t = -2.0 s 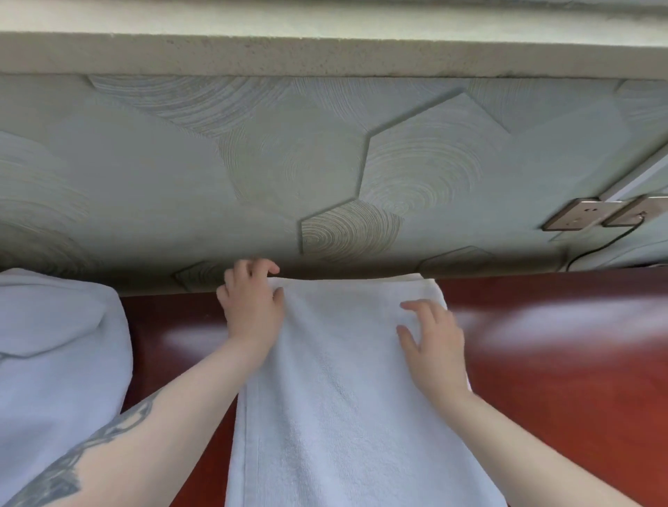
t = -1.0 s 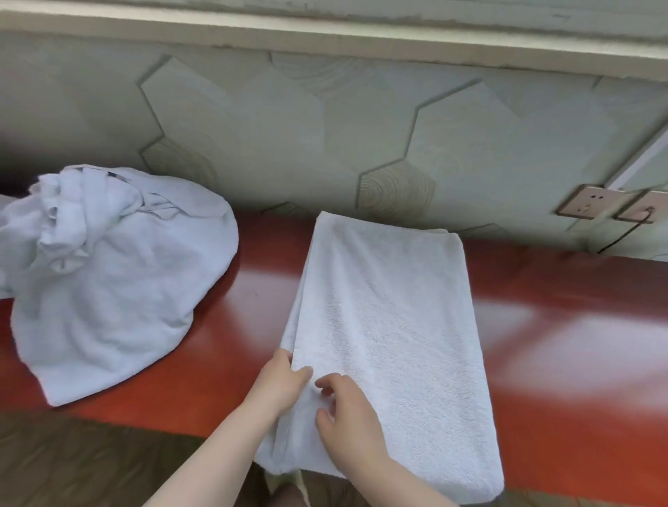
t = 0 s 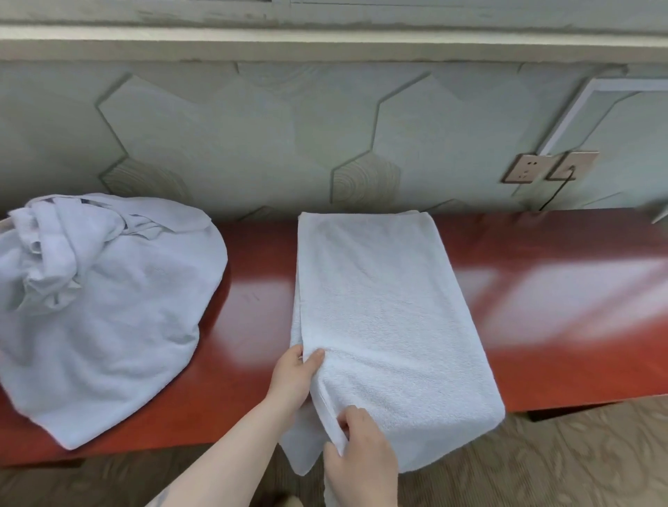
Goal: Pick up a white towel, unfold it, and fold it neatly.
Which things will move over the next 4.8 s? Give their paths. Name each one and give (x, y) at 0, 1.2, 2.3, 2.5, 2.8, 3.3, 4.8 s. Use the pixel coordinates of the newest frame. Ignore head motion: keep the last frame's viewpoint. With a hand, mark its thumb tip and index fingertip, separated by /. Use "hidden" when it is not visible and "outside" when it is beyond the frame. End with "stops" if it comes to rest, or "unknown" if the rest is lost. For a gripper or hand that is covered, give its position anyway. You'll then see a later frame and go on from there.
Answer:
white bath towel: (388, 345) (370, 341) (382, 355) (383, 367) (385, 386) (409, 421) (410, 375)
left hand: (323, 352)/(324, 357) (290, 367)/(282, 377) (303, 411)/(263, 397) (300, 441)/(253, 434) (331, 501)/(275, 487) outside/(345, 501) (329, 400)/(344, 418)
right hand: (335, 445)/(336, 430) (422, 384)/(423, 366) (442, 443)/(450, 421) (442, 492)/(439, 464) outside/(441, 495) (547, 506)/(471, 463) (531, 399)/(515, 397)

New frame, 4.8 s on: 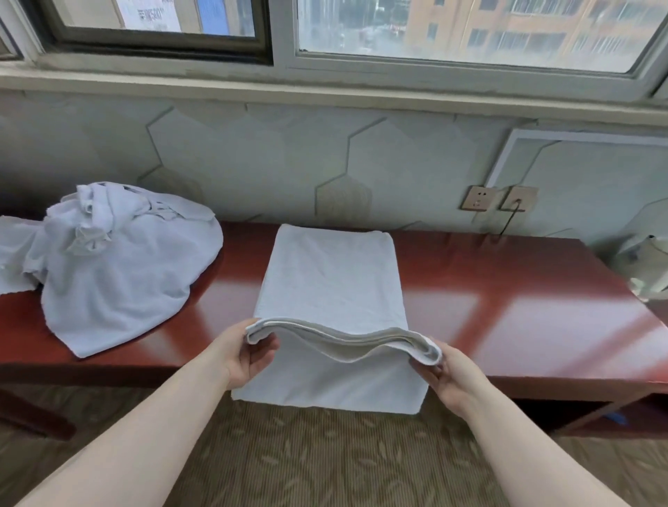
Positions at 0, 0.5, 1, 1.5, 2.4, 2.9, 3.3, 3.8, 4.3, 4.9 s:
white bath towel: (334, 319) (335, 312) (333, 308) (332, 314) (328, 301) (329, 290) (325, 286) stops
left hand: (267, 322)/(274, 331) (289, 296)/(285, 291) (307, 283)/(296, 285) (295, 294)/(278, 296) (273, 302)/(264, 299) (306, 302)/(306, 282) (299, 300)/(299, 283) (300, 310)/(297, 290) (329, 314)/(330, 299) (305, 276)/(302, 257)
right hand: (419, 340)/(410, 340) (401, 320)/(418, 308) (400, 305)/(405, 313) (399, 304)/(405, 314) (391, 308)/(396, 314) (388, 305)/(399, 300) (318, 317)/(325, 303) (326, 289)/(333, 271) (365, 310)/(373, 292) (366, 305)/(372, 285)

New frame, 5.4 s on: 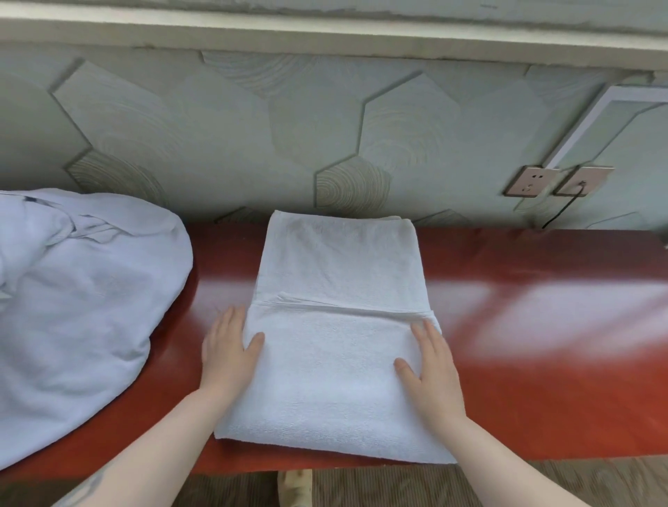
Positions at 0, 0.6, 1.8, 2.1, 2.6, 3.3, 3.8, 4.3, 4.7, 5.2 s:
white bath towel: (339, 340) (340, 334) (342, 340) (343, 349) (343, 348) (374, 410) (366, 381) (356, 334) stops
left hand: (259, 331)/(240, 305) (282, 302)/(273, 305) (249, 366)/(230, 376) (248, 383)/(234, 397) outside/(290, 410) outside (274, 378)/(290, 365) (270, 291)/(279, 279) (273, 282)/(275, 281) (329, 317)/(323, 299)
right hand: (399, 357)/(415, 319) (425, 307)/(428, 327) (440, 394)/(451, 414) (450, 400)/(463, 412) outside/(396, 414) (507, 492)/(495, 469) (447, 361)/(433, 346) (415, 276)/(415, 266) (410, 282)/(412, 268) (335, 315)/(330, 299)

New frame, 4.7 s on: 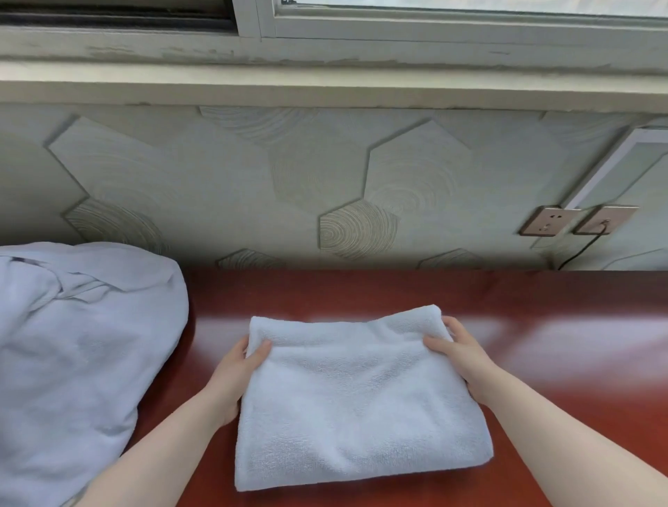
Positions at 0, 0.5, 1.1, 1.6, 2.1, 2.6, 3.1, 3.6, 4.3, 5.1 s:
left hand: (272, 343)/(275, 339) (333, 383)/(327, 358) (336, 372)/(329, 331) (343, 421)/(334, 394) (316, 391)/(309, 358) (327, 371)/(321, 327) (317, 388)/(308, 344) (321, 395)/(310, 364) (279, 450)/(229, 469) (342, 421)/(338, 425)
right hand: (422, 342)/(424, 324) (339, 381)/(334, 359) (405, 369)/(410, 329) (376, 414)/(376, 378) (377, 414)/(376, 380) (369, 409)/(370, 372) (356, 388)/(348, 340) (404, 395)/(409, 365) (436, 422)/(424, 365) (442, 404)/(418, 411)

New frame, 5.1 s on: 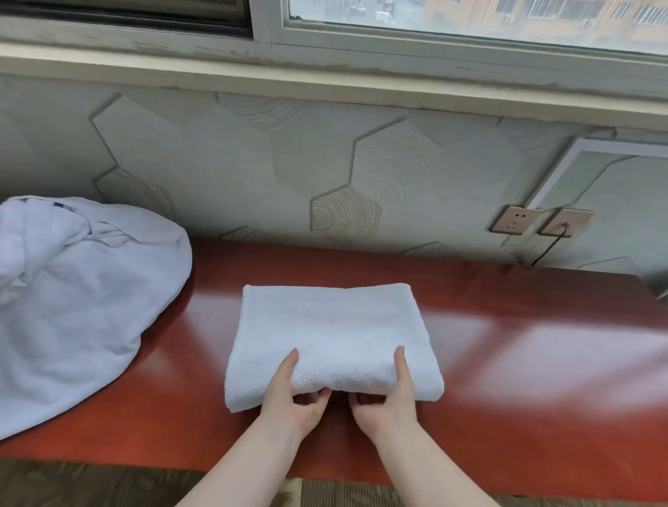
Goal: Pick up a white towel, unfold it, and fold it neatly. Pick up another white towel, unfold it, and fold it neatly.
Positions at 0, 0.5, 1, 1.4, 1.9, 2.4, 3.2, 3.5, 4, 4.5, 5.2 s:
white bath towel: (334, 340) (330, 338) (170, 330) outside outside outside outside outside outside stops
small white hand towel: (33, 243) (33, 243) (33, 243) (33, 243) (33, 243) (33, 243) (33, 243) (33, 243) (33, 243) (33, 243) (59, 237)
large crumpled white towel: (89, 308) (89, 308) (89, 308) (89, 308) (89, 308) (89, 308) (89, 308) (89, 308) (89, 308) (89, 308) (147, 363)
left hand: (307, 347)/(306, 358) (283, 334)/(287, 328) (62, 342)/(91, 322) outside outside outside outside outside outside outside outside
right hand: (391, 343)/(374, 355) (375, 339)/(373, 332) (233, 300)/(236, 287) outside outside outside outside outside outside outside/(9, 193) (5, 232)/(14, 249)

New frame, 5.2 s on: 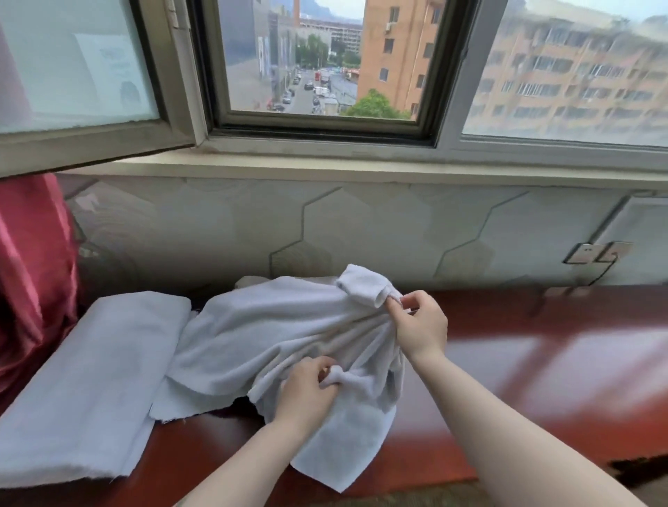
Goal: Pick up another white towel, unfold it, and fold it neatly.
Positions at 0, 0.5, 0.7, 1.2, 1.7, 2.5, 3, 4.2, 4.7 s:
small white hand towel: (371, 298) (545, 353) (642, 353) (601, 346) (557, 350) (577, 359) (550, 378) (587, 366) (570, 381)
large crumpled white towel: (339, 413) (380, 368) (404, 363) (414, 351) (426, 336) (444, 335) stops
left hand: (341, 378)/(347, 362) (471, 335)/(484, 334) (483, 327)/(484, 332) unknown
right hand: (390, 295)/(398, 307) (608, 313)/(619, 319) outside (628, 306)/(622, 310) (571, 373)/(561, 359) (610, 308)/(601, 308) (628, 404)/(609, 381) (651, 357)/(640, 362) (607, 346)/(574, 329)

